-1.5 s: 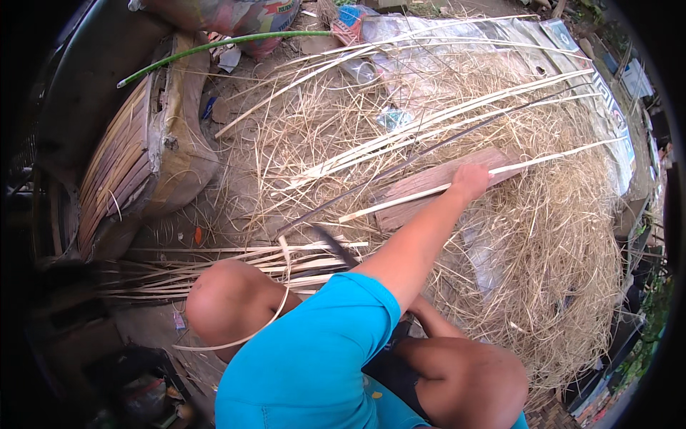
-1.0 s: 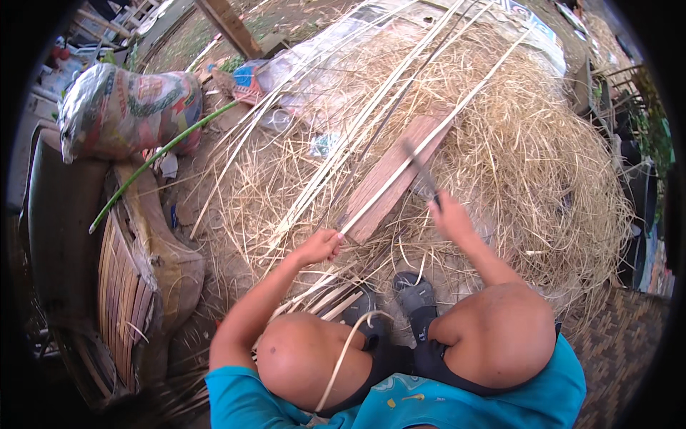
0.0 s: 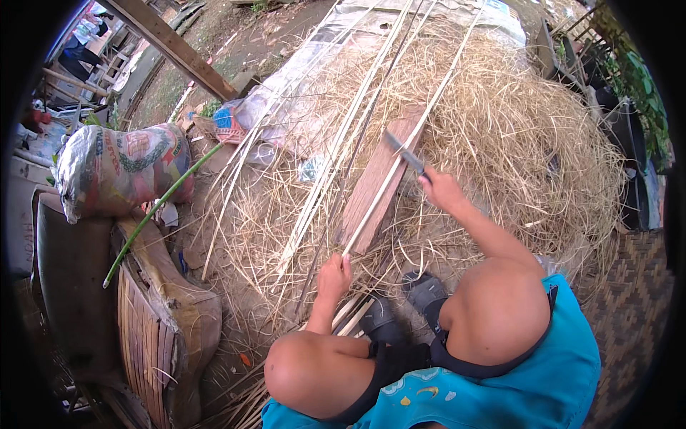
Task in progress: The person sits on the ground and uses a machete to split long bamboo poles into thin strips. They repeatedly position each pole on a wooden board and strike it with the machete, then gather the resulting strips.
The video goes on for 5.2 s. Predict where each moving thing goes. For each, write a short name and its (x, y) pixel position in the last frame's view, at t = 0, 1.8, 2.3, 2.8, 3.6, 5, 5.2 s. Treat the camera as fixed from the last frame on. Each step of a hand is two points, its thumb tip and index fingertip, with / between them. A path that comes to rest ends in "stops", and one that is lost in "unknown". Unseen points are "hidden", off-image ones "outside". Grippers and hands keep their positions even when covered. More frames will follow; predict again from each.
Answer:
machete: (407, 156) (392, 187) (447, 128) (409, 160) (461, 127) (380, 215) (391, 190)
bamboo strip with one dark side: (409, 142) (407, 152) (391, 166) (415, 138) (399, 174) (408, 141) (403, 145)
left hand: (346, 257)/(341, 262) (318, 293)/(319, 301) (296, 314)/(294, 319) (337, 266)/(334, 277) (314, 295)/(307, 302) (342, 256)/(340, 271) (336, 265)/(335, 278)
right hand: (421, 180)/(424, 174) (427, 187)/(430, 179) (456, 146)/(459, 145) (427, 185)/(430, 178) (468, 149)/(471, 146) (404, 231)/(402, 218) (408, 216)/(409, 204)

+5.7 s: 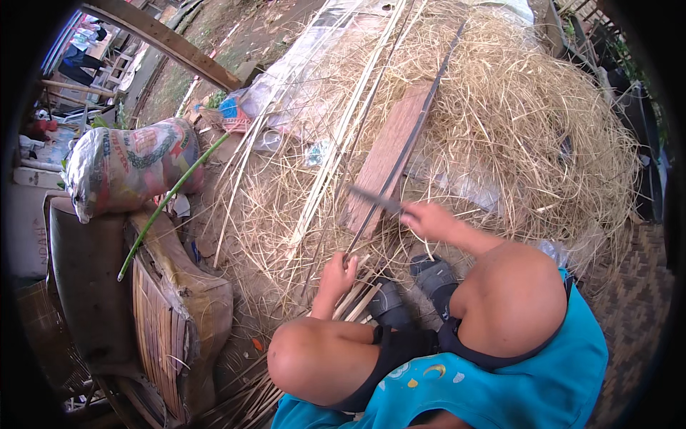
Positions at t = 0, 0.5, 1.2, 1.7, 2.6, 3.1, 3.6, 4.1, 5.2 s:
machete: (379, 201) (408, 153) (390, 178) (369, 223) (525, 71) (387, 183) (378, 205) (392, 180) (402, 159)
bamboo strip with one dark side: (409, 139) (402, 128) (402, 146) (406, 147) (359, 186) (393, 142) (386, 162) (395, 157) (377, 190)
left hand: (350, 254)/(345, 259) (345, 252)/(347, 263) (325, 274)/(326, 285) (348, 260)/(341, 266) (289, 315)/(286, 317) (342, 254)/(340, 268) (330, 287)/(329, 299) (351, 264)/(345, 273) (311, 307)/(317, 323)
right hand: (408, 218)/(406, 203) (429, 178)/(429, 170) (416, 193)/(412, 181) (405, 236)/(403, 222) (529, 82)/(535, 85) (405, 212)/(406, 202) (409, 205)/(407, 190) (415, 200)/(415, 185) (417, 183)/(419, 172)

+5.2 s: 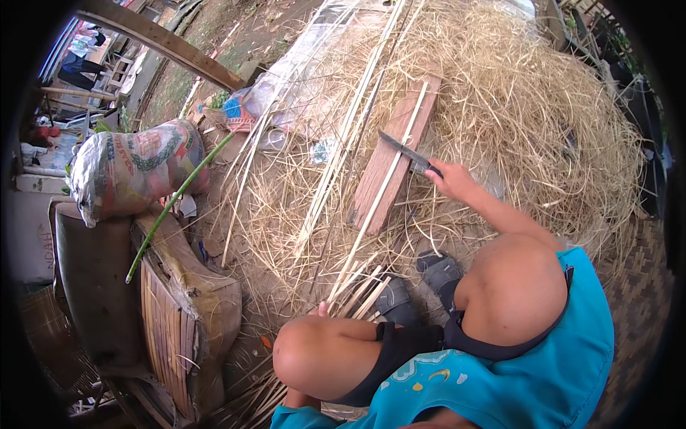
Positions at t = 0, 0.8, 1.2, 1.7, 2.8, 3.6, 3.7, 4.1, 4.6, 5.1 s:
machete: (411, 154) (399, 163) (445, 115) (423, 144) (396, 185) (388, 202) (382, 211) (414, 158) (418, 193) (402, 207)
bamboo strip with one dark side: (385, 186) (373, 193) (370, 208) (381, 201) (381, 193) (384, 184) (384, 193) (375, 261) (360, 295) hidden
left hand: (319, 303)/(326, 318) (328, 287)/(330, 299) (318, 313)/(320, 325) (352, 266)/(346, 271) (353, 251)/(347, 258) (352, 248)/(354, 267) (350, 258)/(350, 277) (319, 324)/(320, 334) (320, 353)/(316, 356) (252, 260)/(244, 251)
right hand: (426, 179)/(427, 168) (430, 156)/(429, 143) (454, 132)/(458, 128) (437, 161)/(439, 149) (427, 196)/(425, 182) (413, 217)/(412, 204) (415, 224)/(413, 207) (432, 181)/(425, 173) (438, 230)/(425, 215) (424, 228)/(419, 229)

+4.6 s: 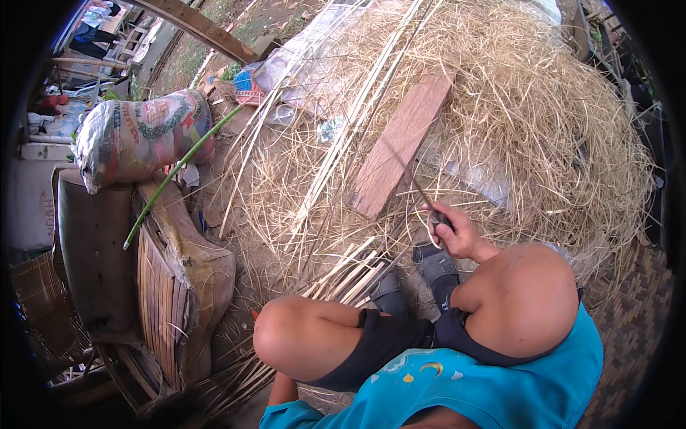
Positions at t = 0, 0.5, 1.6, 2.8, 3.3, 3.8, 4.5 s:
machete: (416, 184) (400, 197) (392, 208) (320, 286) (380, 228) (405, 130) (364, 214)
bamboo strip with one dark side: hidden hidden (301, 40) (308, 48) (421, 84) (431, 107) (427, 113)
long pale bamboo strip: hidden hidden (319, 62) (340, 127) stops
left hand: (307, 336)/(303, 338) (248, 237)/(241, 228) (254, 151)/(251, 152) (247, 127)/(252, 145) (379, 141)/(378, 149) (434, 105)/(429, 105) (434, 99)/(429, 102)
right hand: (433, 224)/(421, 207) (420, 221)/(415, 221) (406, 236)/(409, 233) (337, 294)/(345, 296) (400, 251)/(395, 247) (425, 177)/(425, 179) (408, 232)/(407, 233)

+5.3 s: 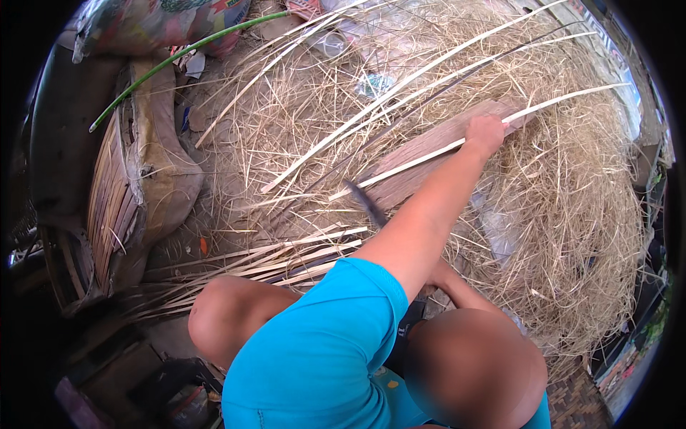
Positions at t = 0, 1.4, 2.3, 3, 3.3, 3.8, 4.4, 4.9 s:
machete: (368, 204) (313, 257) (410, 188) (431, 169) (535, 138) (488, 164) (379, 196) (505, 154)
bamboo strip with one dark side: (482, 131) (479, 134) (507, 136) (508, 133) (484, 135) (500, 146) (481, 138) (469, 138)
left hand: (509, 127)/(496, 131) (501, 131)/(487, 129) (349, 198)/(340, 211) (351, 211)/(341, 212) (316, 220)/(307, 227) (351, 201)/(339, 205) (307, 210)/(301, 227) (276, 219)/(274, 234)
right hand: (399, 256)/(400, 231) (379, 273)/(376, 256) (460, 202)/(466, 187) (442, 205)/(450, 188) (530, 167)/(531, 171) (487, 199)/(495, 193) (455, 204)/(462, 193) (501, 187)/(505, 181)

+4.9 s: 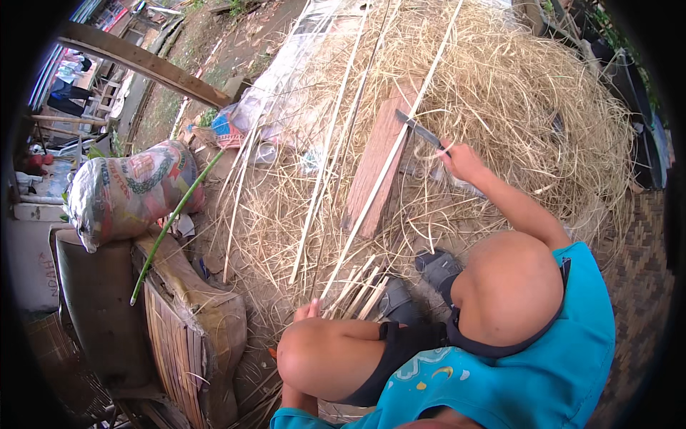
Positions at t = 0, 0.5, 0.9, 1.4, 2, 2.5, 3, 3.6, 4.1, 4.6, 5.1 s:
machete: (421, 132) (396, 171) (433, 102) (387, 177) (409, 150) (384, 179) (377, 213) (448, 95) (428, 117) (447, 97) (446, 99)
bamboo strip with one dark side: (397, 145) (401, 133) (396, 143) (397, 138) (401, 147) (394, 133) (399, 133) (391, 155) (398, 138) (394, 148) (386, 156)
left hand: (310, 302)/(317, 315) (331, 282)/(329, 290) (316, 300)/(314, 310) (323, 281)/(322, 291) (337, 272)/(331, 280) (334, 275)/(340, 293) (340, 268)/(347, 279) (327, 305)/(325, 311) (348, 266)/(344, 272) (336, 285)/(337, 299) (333, 298)/(332, 305)
right hand: (439, 155)/(440, 148) (422, 186)/(419, 174) (446, 123)/(450, 119) (420, 161)/(422, 150) (432, 171)/(433, 159) (411, 192)/(409, 178) (432, 159)/(435, 153) (452, 124)/(455, 120) (440, 140)/(445, 134) (459, 117)/(464, 114) (455, 124)/(458, 124)

